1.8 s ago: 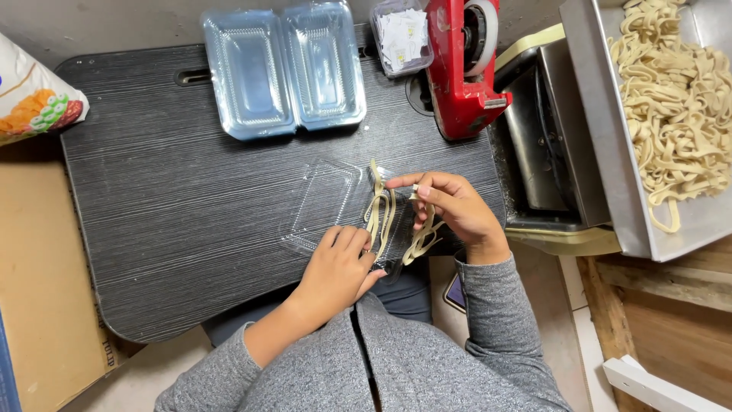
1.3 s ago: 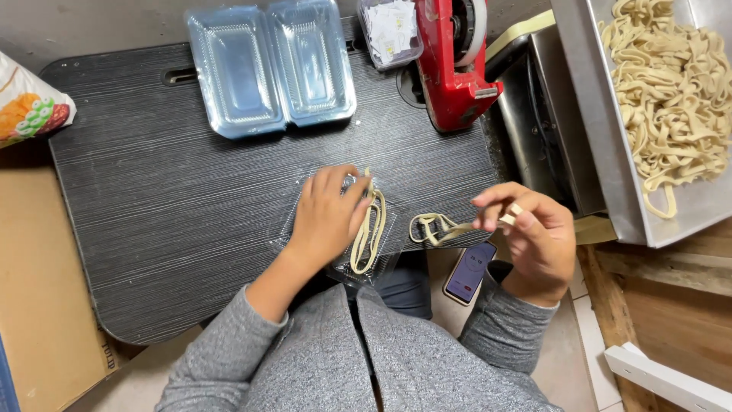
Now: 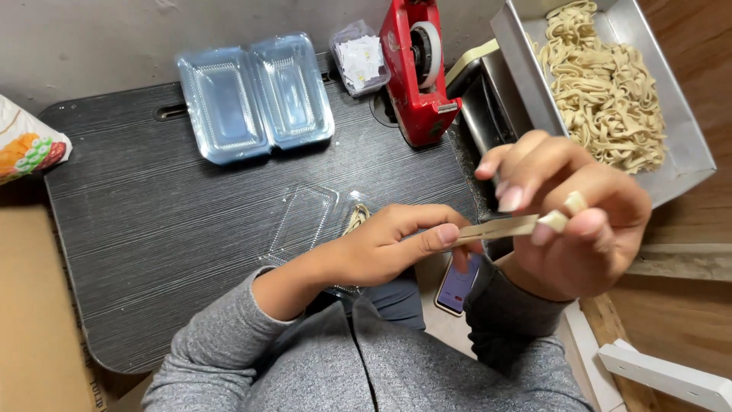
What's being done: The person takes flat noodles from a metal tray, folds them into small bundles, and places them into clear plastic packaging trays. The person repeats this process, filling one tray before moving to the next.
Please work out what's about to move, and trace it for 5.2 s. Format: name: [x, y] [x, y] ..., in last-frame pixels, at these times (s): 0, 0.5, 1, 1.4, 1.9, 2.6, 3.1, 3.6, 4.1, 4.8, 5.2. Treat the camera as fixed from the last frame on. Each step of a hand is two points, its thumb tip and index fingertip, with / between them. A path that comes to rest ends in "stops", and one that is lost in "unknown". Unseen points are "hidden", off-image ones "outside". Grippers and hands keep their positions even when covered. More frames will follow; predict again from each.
long flat noodle strands: [498, 229] [375, 211] [335, 153] [355, 163] [376, 200] [374, 190] [353, 211] [353, 218] [350, 218] [354, 213] [352, 210]
clear plastic clamshell tray: [325, 231] [325, 231] [328, 215] [318, 202] stops
left hand: [454, 234]/[476, 250] [385, 224]/[399, 232] [332, 175]/[359, 168] [349, 176]/[372, 153] [370, 221]/[389, 201] [369, 203]/[385, 192] [357, 184]/[368, 171] [360, 184]/[364, 182] [355, 190]/[349, 189] [345, 249]/[356, 246] [339, 248]/[330, 239]
right hand: [587, 218]/[546, 230] [449, 191]/[436, 181] [383, 220]/[381, 226] [398, 186]/[401, 162] [383, 181]/[372, 175] [358, 220]/[350, 207] [364, 257]/[340, 221] [375, 248]/[339, 230] [373, 248]/[336, 238] [400, 267]/[354, 258] [386, 263]/[375, 240]

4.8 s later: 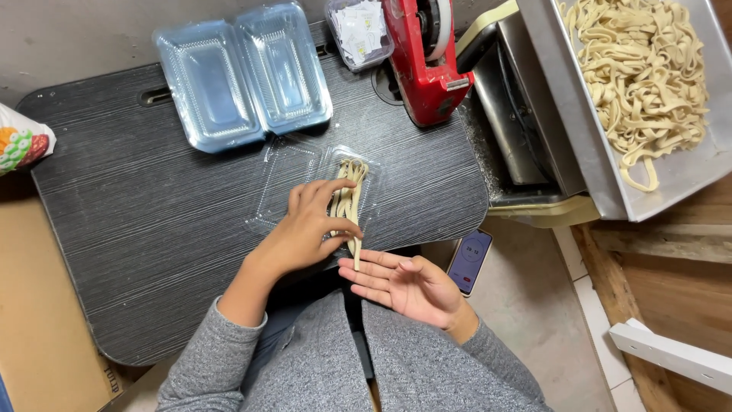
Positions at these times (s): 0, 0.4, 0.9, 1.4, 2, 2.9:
left hand: [344, 241]/[357, 239] [338, 241]/[329, 232] [331, 241]/[332, 234] [336, 252]/[322, 240] [354, 223]/[358, 193] [477, 192]/[489, 179]
right hand: [402, 265]/[353, 253] [388, 258]/[376, 233] [356, 257]/[359, 248] [349, 262]/[349, 247] [464, 250]/[458, 225] [612, 101]/[615, 102]

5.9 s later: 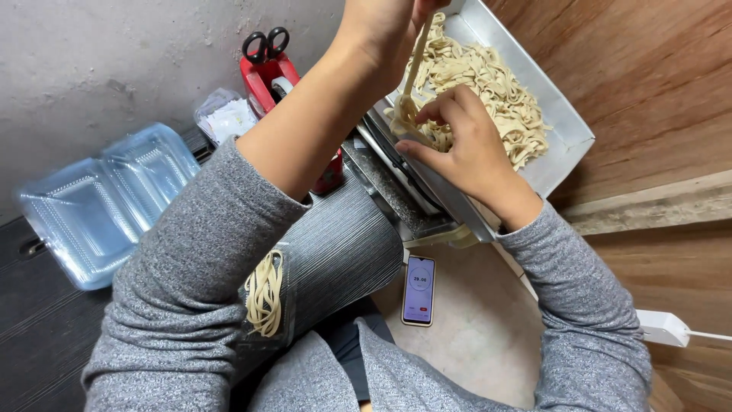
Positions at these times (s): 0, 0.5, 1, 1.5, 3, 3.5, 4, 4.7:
short flat noodle strand: hidden hidden [375, 25] outside [432, 90] [388, 132] [375, 124] [405, 112]
long flat noodle strand: hidden [455, 103] [496, 92] [568, 64] hidden hidden [445, 117] [494, 89]
right hand: [400, 144]/[422, 120] [463, 110]/[473, 109] [552, 74]/[564, 77] [660, 17]/[674, 23] [461, 104]/[450, 64] [447, 133]/[443, 109] [442, 118]/[447, 112] [548, 53]/[546, 42]

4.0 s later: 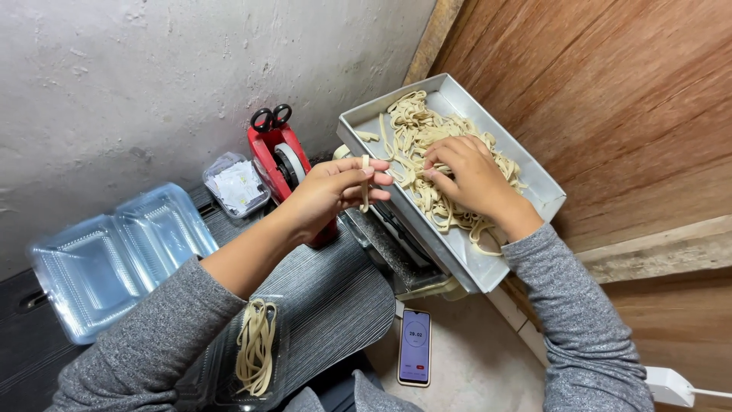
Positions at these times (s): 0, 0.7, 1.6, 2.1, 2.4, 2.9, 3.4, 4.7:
short flat noodle strand: [366, 181] [391, 170] [446, 146] hidden hidden hidden [247, 361] [243, 326]
long flat noodle strand: [429, 174] [462, 154] [596, 121] [582, 81] [516, 101] [467, 125] [269, 366] [256, 328]
left hand: [371, 171]/[387, 166] [399, 170]/[413, 160] [454, 156]/[475, 150] [488, 186]/[519, 163] [493, 138]/[521, 154] [495, 66]/[542, 91] outside/[335, 401] [220, 344]/[239, 351]
right hand: [427, 175]/[431, 170] [502, 126]/[500, 118] outside outside [571, 57]/[575, 56] [450, 183]/[440, 166] [342, 331]/[340, 299] [268, 320]/[263, 294]

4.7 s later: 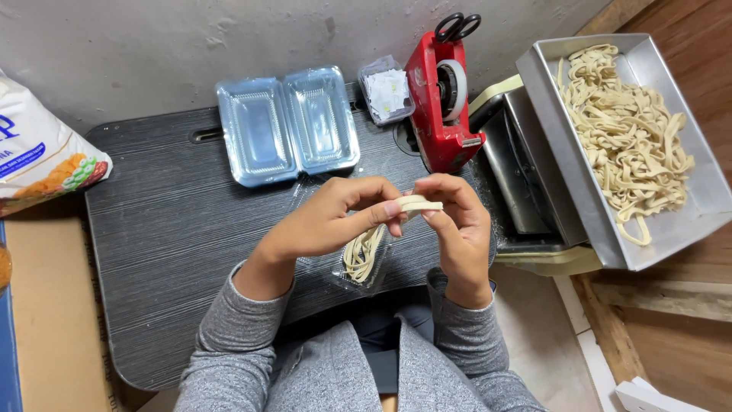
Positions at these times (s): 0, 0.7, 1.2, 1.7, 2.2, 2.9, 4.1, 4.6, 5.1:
short flat noodle strand: [409, 201] [401, 174] [403, 179] [402, 185] [401, 191] [404, 220] [359, 235] stops
long flat noodle strand: [421, 207] [405, 174] [406, 179] [405, 185] [413, 187] [401, 204] hidden hidden hidden
left hand: [399, 206]/[408, 219] [389, 187]/[413, 149] [390, 185]/[414, 145] [387, 182]/[419, 149] [398, 206]/[420, 193] [388, 215]/[392, 219] [355, 237]/[368, 223] [342, 253]/[363, 234] [346, 243]/[349, 217]
right hand: [427, 206]/[423, 183] [389, 214]/[394, 200] [384, 220]/[394, 206] [380, 229]/[388, 222] [412, 214]/[451, 174] [423, 208]/[420, 195] unknown

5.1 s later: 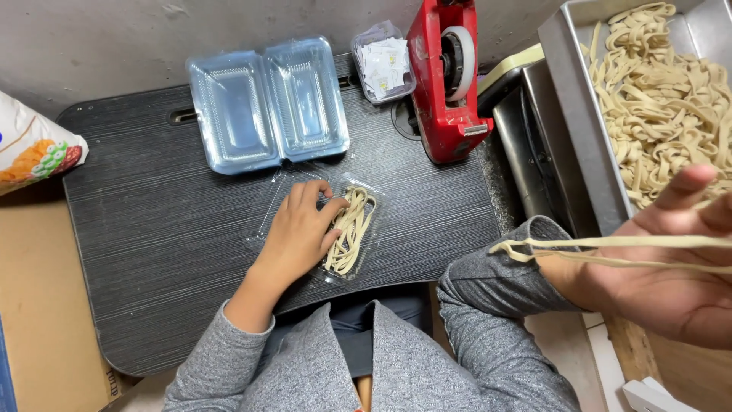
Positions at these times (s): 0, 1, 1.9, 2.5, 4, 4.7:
long flat noodle strand: hidden [393, 211] [363, 191] [359, 185] [365, 194] [428, 182]
left hand: [341, 233]/[343, 206] [380, 215]/[393, 212] [374, 204]/[371, 198] [355, 188]/[355, 187] [357, 197]/[352, 196] [348, 235]/[352, 231]

